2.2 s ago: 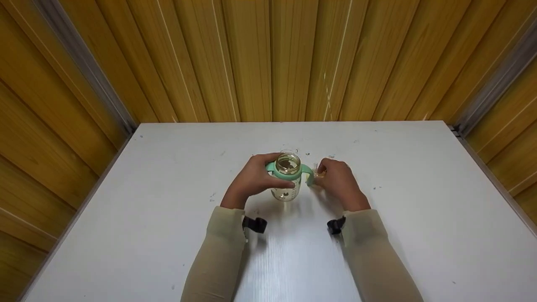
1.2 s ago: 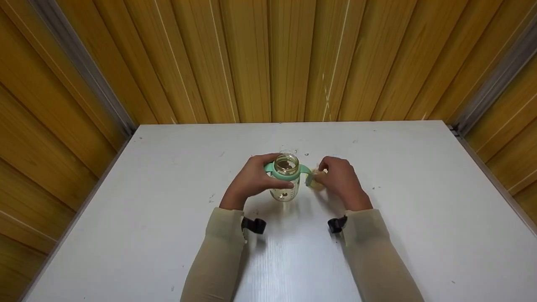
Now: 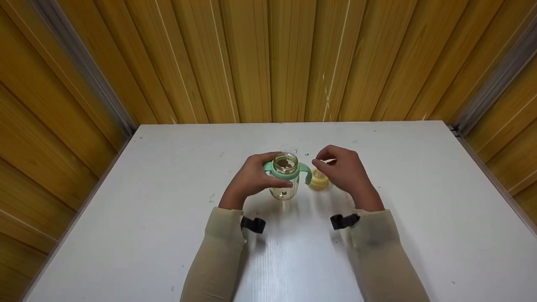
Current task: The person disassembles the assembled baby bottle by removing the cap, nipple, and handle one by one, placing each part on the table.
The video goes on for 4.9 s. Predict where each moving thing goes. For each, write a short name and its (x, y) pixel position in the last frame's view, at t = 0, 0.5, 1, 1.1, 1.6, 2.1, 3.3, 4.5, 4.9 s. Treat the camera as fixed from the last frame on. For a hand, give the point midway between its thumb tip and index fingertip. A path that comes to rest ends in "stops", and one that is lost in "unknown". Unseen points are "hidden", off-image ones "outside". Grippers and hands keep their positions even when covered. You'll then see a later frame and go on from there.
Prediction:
right hand: (320, 164) (314, 165) (309, 168) (309, 168) (305, 171) (304, 171) (301, 168) stops

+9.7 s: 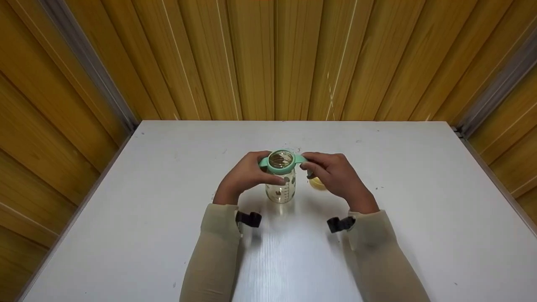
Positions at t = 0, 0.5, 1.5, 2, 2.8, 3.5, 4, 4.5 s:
mint green bottle handle ring: (282, 162) (283, 160) (287, 154) (292, 148) (300, 139) (308, 133) (310, 133) (316, 129)
right hand: (304, 166) (306, 165) (311, 159) (316, 155) (323, 151) (328, 151) (329, 155) (329, 155)

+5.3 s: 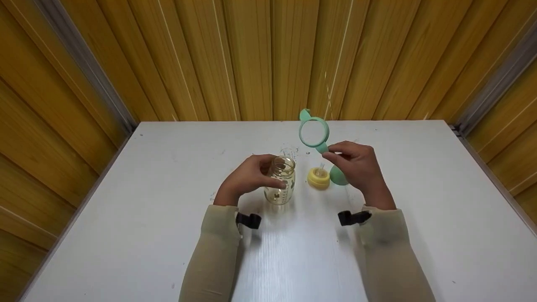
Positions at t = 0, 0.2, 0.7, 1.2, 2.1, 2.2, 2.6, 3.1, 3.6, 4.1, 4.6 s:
mint green bottle handle ring: (314, 133) (315, 133) (319, 135) (323, 137) (327, 141) (328, 141) (330, 143) (331, 146) (333, 150) (335, 153) (336, 156)
right hand: (328, 155) (329, 156) (334, 155) (338, 157) (345, 160) (345, 160) (347, 161) (348, 164) (350, 167) (352, 169) (353, 171)

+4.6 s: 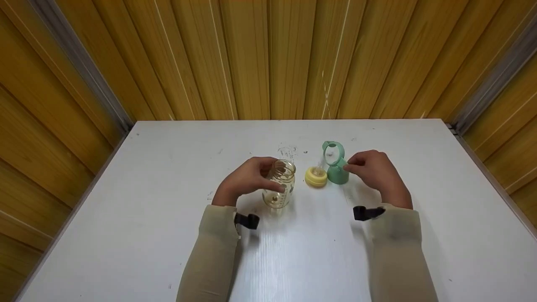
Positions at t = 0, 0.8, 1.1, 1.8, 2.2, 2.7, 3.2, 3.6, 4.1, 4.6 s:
mint green bottle handle ring: (333, 155) (334, 160) (335, 161) (335, 165) (335, 166) (334, 168) stops
right hand: (350, 170) (352, 174) (352, 175) (352, 178) (352, 180) (353, 182) (351, 185) (352, 187) stops

